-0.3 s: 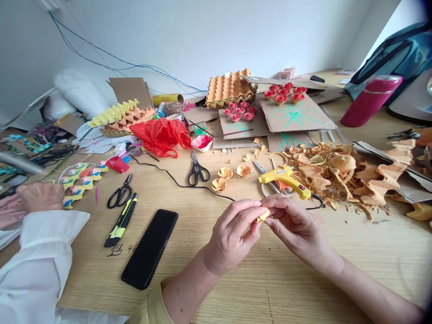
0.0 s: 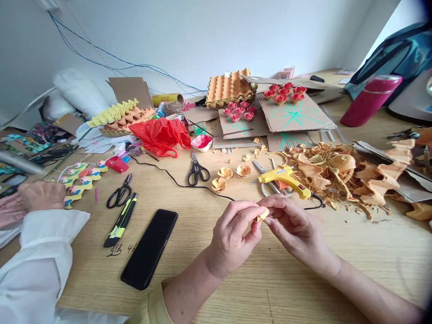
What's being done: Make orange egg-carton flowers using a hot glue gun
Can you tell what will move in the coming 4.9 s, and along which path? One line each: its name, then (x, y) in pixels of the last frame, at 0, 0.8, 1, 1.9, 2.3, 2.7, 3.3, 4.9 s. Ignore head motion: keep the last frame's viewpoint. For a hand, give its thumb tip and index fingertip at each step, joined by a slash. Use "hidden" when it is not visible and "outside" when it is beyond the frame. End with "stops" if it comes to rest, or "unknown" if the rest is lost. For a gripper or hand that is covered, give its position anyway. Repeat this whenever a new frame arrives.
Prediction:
small rolled orange egg-carton bud: (263, 215) (264, 222) (259, 223) (266, 234) (268, 237) (274, 247) (263, 235) (221, 207)
left hand: (254, 218)/(266, 210) (262, 226)/(267, 217) (266, 233)/(268, 219) (274, 251)/(265, 232) (273, 252)/(271, 235) (287, 270)/(273, 246) (273, 252)/(259, 232) (218, 210)/(219, 202)
right hand: (266, 220)/(261, 211) (268, 225)/(260, 214) (268, 227)/(260, 221) (274, 240)/(267, 232) (276, 242)/(266, 232) (284, 253)/(273, 243) (278, 242)/(263, 239) (296, 197)/(295, 206)

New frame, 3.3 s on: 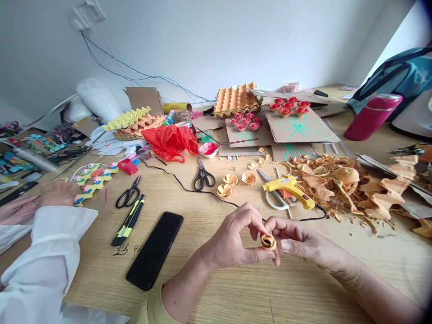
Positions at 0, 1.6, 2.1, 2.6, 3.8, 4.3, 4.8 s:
small rolled orange egg-carton bud: (268, 241) (226, 213) stops
yellow hot glue gun: (288, 184) (288, 184) (285, 183) (287, 182) (310, 170) stops
orange egg-carton petal cup: (248, 178) (248, 178) (248, 178) (248, 178) (263, 223) stops
left hand: (277, 258)/(264, 238) (223, 215)/(224, 208) unknown
right hand: (282, 247)/(267, 245) (300, 205)/(299, 215) (293, 194)/(298, 182) (292, 192)/(295, 194) (316, 189)/(309, 183) (315, 192)/(305, 184) (314, 193)/(302, 191)

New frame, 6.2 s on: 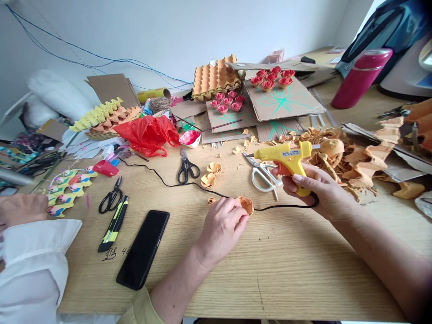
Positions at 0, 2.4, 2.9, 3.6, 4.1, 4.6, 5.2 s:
yellow hot glue gun: (288, 154) (286, 193) hidden hidden (289, 190) stops
orange egg-carton petal cup: (246, 207) (237, 219) stops
orange egg-carton petal cup: (246, 205) (223, 185) (223, 186) (223, 187) (224, 188) stops
left hand: (243, 213)/(246, 218) (221, 192)/(220, 196) (222, 192)/(220, 196) (222, 193)/(220, 198) (222, 193)/(221, 195) stops
right hand: (291, 174)/(279, 174) (292, 203)/(279, 213) unknown

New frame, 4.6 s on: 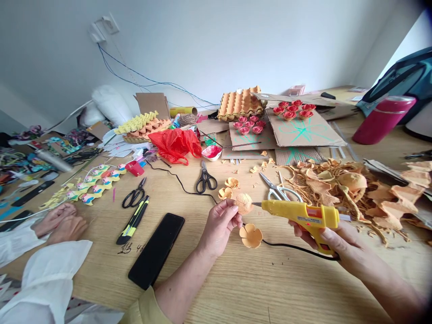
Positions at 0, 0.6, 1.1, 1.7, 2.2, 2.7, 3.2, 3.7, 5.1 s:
right hand: (315, 231)/(293, 227) (316, 231)/(292, 228) (316, 233)/(294, 232) (311, 233)/(293, 234) (313, 233)/(296, 235) (313, 234)/(294, 237) (314, 234)/(300, 244) (313, 231)/(297, 233) unknown

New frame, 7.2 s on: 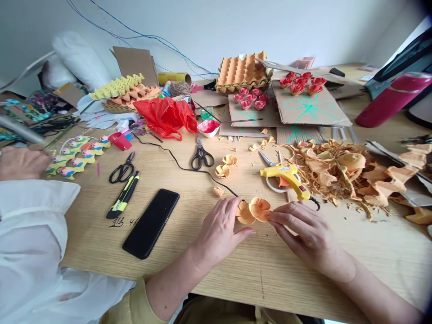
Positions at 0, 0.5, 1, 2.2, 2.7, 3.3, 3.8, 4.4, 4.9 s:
orange egg-carton petal cup: (245, 213) (248, 218) (247, 221) (246, 220) (246, 218) (246, 218) (247, 218) (247, 218) (252, 220)
orange egg-carton petal cup: (260, 209) (251, 215) (248, 218) (247, 217) (247, 216) (247, 217) (247, 216) (248, 216) (253, 218)
left hand: (252, 231)/(246, 201) (253, 231)/(249, 207) (252, 233)/(249, 208) (250, 231)/(250, 208) (247, 229)/(250, 206) (239, 223)/(248, 207) (248, 227)/(249, 207) (248, 230)/(249, 207) (250, 230)/(256, 210)
right hand: (277, 222)/(267, 219) (267, 228)/(258, 227) (264, 230)/(253, 227) (265, 234)/(253, 230) (261, 222)/(255, 212) (257, 223)/(250, 212) (256, 224)/(248, 211) (255, 223)/(250, 212) (261, 218)/(253, 212)

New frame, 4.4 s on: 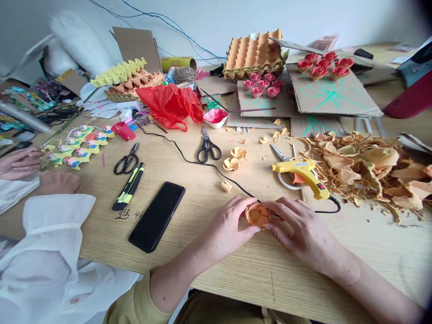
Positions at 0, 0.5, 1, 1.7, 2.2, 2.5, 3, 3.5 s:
left hand: (258, 228)/(260, 204) (261, 229)/(268, 208) (245, 219)/(264, 212) (246, 216)/(264, 214) (248, 218)/(266, 217) (247, 220)/(264, 222) (250, 220)/(263, 218) (247, 221)/(263, 223)
right hand: (266, 222)/(261, 210) (273, 217)/(265, 210) (257, 227)/(250, 215) (259, 218)/(256, 218) (261, 219)/(259, 222) (259, 220)/(256, 222) stops

